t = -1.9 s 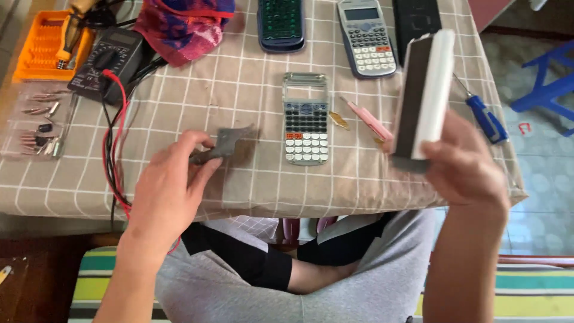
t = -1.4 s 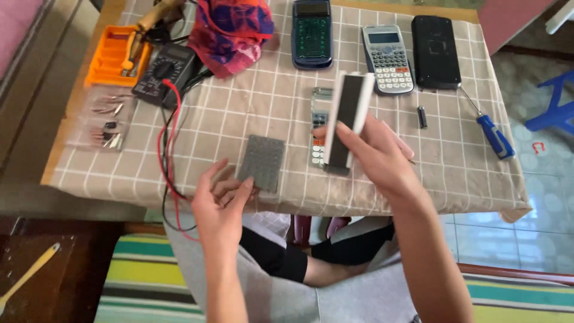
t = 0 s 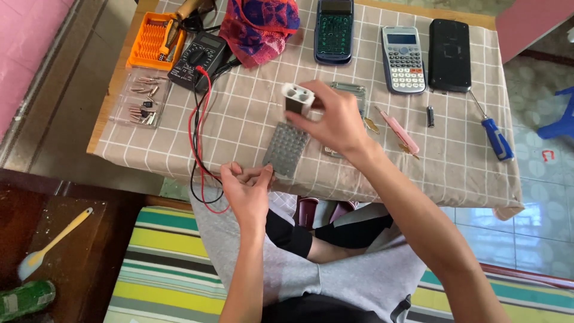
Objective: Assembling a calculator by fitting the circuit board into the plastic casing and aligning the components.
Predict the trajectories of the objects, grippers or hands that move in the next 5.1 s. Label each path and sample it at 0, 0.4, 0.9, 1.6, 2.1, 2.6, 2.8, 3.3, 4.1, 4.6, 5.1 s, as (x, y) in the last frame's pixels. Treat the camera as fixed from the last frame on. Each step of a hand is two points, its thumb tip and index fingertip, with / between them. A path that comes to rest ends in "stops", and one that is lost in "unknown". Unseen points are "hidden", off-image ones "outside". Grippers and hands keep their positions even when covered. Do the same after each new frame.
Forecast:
gray rubber keypad membrane: (285, 150) (280, 147) (272, 123) (261, 132) (267, 120) (269, 120) (268, 124) (264, 117) (326, 102) (340, 138) (352, 182)
white and black cleaning brush: (297, 104) (310, 105) (333, 93) (266, 105) (289, 82) (260, 75) (256, 95) (282, 103) (474, 146) (479, 147) (474, 147)
left hand: (268, 166)/(243, 168) (266, 166)/(239, 169) (256, 128)/(247, 111) (257, 146)/(262, 146) (267, 153)/(272, 144) (268, 153)/(275, 141) (269, 152)/(275, 144) (277, 148)/(279, 142) (300, 99)/(302, 88) (311, 125)/(317, 115) (327, 162)/(329, 157)
right hand: (288, 116)/(297, 88) (295, 116)/(311, 90) (325, 102)/(338, 81) (258, 116)/(275, 98) (286, 94)/(294, 78) (261, 91)/(266, 63) (256, 107)/(259, 83) (276, 116)/(286, 91) (487, 133)/(485, 146) (486, 137)/(505, 139) (372, 197)/(370, 183)

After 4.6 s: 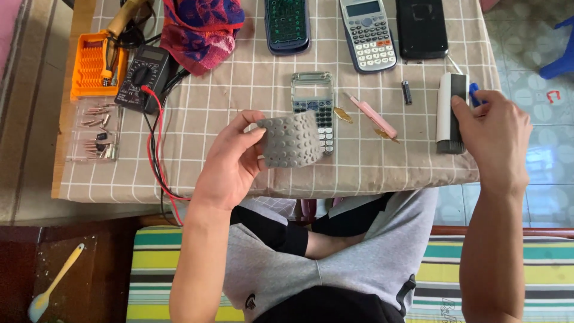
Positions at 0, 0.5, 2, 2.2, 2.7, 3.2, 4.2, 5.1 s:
gray rubber keypad membrane: (291, 140) (318, 179) (316, 130) stops
left hand: (256, 132)/(261, 119) (285, 166)/(288, 158) (304, 131)/(296, 116) (299, 124)/(297, 113) (300, 124)/(294, 112) (299, 124)/(294, 113) (302, 120)/(300, 112) (304, 114)/(303, 110)
right hand: (458, 102)/(479, 99) (342, 190)/(339, 175) (333, 126)/(335, 115) (329, 121)/(333, 111) (329, 121)/(333, 112) (327, 124)/(332, 115) (333, 119)/(330, 110) (326, 115)/(323, 108)

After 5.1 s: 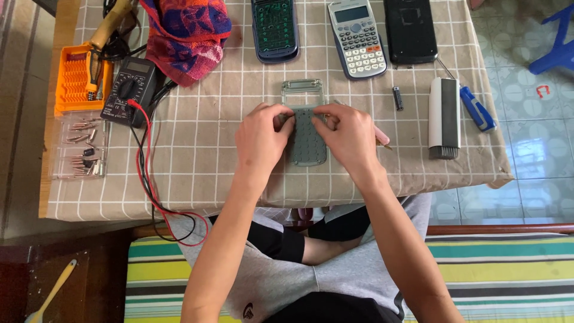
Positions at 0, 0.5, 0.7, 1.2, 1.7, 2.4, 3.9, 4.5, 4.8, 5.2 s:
gray rubber keypad membrane: (307, 135) (306, 134) (307, 135) (307, 135) (304, 133) (301, 132) (307, 177) (305, 175) stops
gray calculator front casing: (305, 123) (305, 123) (305, 123) (305, 123) (303, 121) (297, 120) (306, 161) (303, 158) stops
left hand: (294, 122)/(293, 117) (288, 120)/(287, 114) (288, 121)/(289, 115) (290, 120)/(291, 115) (286, 89)/(275, 79) (281, 84)/(280, 81) (295, 109)/(300, 103) (290, 103)/(296, 98) (290, 103)/(294, 97) (287, 100)/(292, 93)
right hand: (317, 122)/(314, 115) (326, 120)/(324, 109) (319, 121)/(315, 110) (318, 123)/(313, 112) (297, 168)/(328, 138) (288, 164)/(322, 128) (331, 145)/(340, 169) (325, 173)/(351, 199) (326, 178)/(345, 204) (334, 173)/(347, 202)

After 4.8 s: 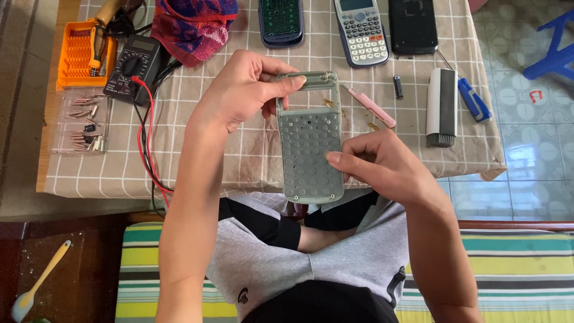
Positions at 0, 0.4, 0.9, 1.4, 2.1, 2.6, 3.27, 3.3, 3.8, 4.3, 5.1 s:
gray rubber keypad membrane: (311, 155) (310, 152) (315, 145) (327, 152) (326, 166) (326, 186) (336, 172) (336, 173) (335, 162) (336, 160) (325, 142)
gray calculator front casing: (310, 138) (309, 135) (312, 128) (326, 134) (327, 148) (329, 166) (340, 153) (340, 153) (340, 143) (342, 139) (331, 129)
left hand: (300, 84)/(303, 81) (298, 80)/(302, 76) (299, 71)/(302, 72) (315, 75)/(316, 79) (328, 95)/(331, 93) (332, 112)/(336, 101) (321, 158)/(320, 130) (318, 161)/(319, 134) (310, 153)/(314, 133) (307, 169)/(312, 143) (319, 159)/(336, 161)
right hand: (332, 158)/(350, 184) (340, 152)/(351, 181) (361, 127)/(367, 141) (320, 179)/(304, 155) (367, 85)/(358, 100) (350, 102)/(350, 119) (363, 90)/(362, 115) (363, 91)/(362, 116) (367, 81)/(355, 93) (373, 76)/(361, 86) (364, 72)/(365, 104)

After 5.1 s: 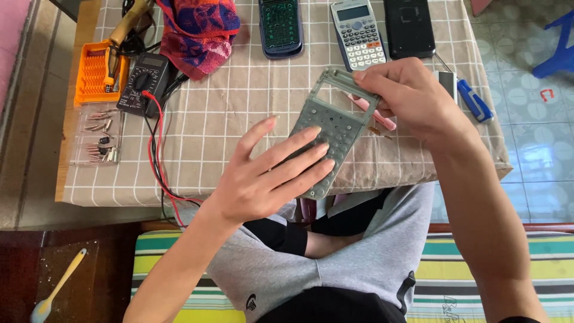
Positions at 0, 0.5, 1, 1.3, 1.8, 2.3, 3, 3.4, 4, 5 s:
gray rubber keypad membrane: (323, 144) (325, 156) (323, 154) (322, 158) (321, 178) (316, 183) (311, 189) (307, 195) (313, 158) (313, 199)
gray calculator front casing: (329, 131) (332, 140) (331, 137) (329, 140) (326, 157) (322, 159) (316, 166) (312, 169) (322, 134) (325, 178)
left hand: (317, 160)/(333, 161) (318, 182)/(325, 193) (322, 206)/(320, 200) (325, 211)/(321, 206) (326, 260)/(323, 232) (322, 276)/(324, 246) (326, 280)/(327, 239) (334, 285)/(316, 246) (266, 217)/(265, 166) (342, 270)/(340, 188)
right hand: (359, 76)/(362, 106) (364, 73)/(360, 103) (370, 68)/(367, 95) (370, 68)/(363, 99) (358, 76)/(347, 103) (361, 70)/(351, 99) (352, 77)/(346, 103) (353, 74)/(350, 103) (370, 54)/(367, 90) (369, 129)/(360, 145)

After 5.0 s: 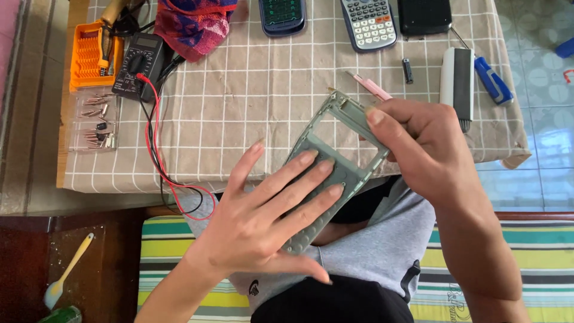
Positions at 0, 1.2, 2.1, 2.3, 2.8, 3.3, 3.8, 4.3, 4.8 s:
gray rubber keypad membrane: (309, 197) (332, 237) (331, 227) (327, 222) (319, 212) (313, 204) (315, 199) (314, 205) (319, 237)
gray calculator front casing: (323, 174) (337, 208) (338, 199) (334, 195) (325, 189) (319, 182) (322, 177) (320, 183) (321, 215)
left hand: (339, 274)/(339, 187) (300, 223)/(307, 186) (298, 219)/(307, 179) (301, 214)/(306, 174) (298, 199)/(300, 167) (317, 203)/(297, 160) (323, 211)/(297, 147) (324, 215)/(294, 151) (277, 190)/(329, 181)
right hand: (375, 118)/(364, 136) (364, 135)/(378, 162) (373, 131)/(366, 142) (368, 132)/(357, 137) (349, 124)/(348, 140) (345, 119)/(351, 144) (352, 115)/(347, 131) (350, 119)/(361, 146) (333, 155)/(329, 168)

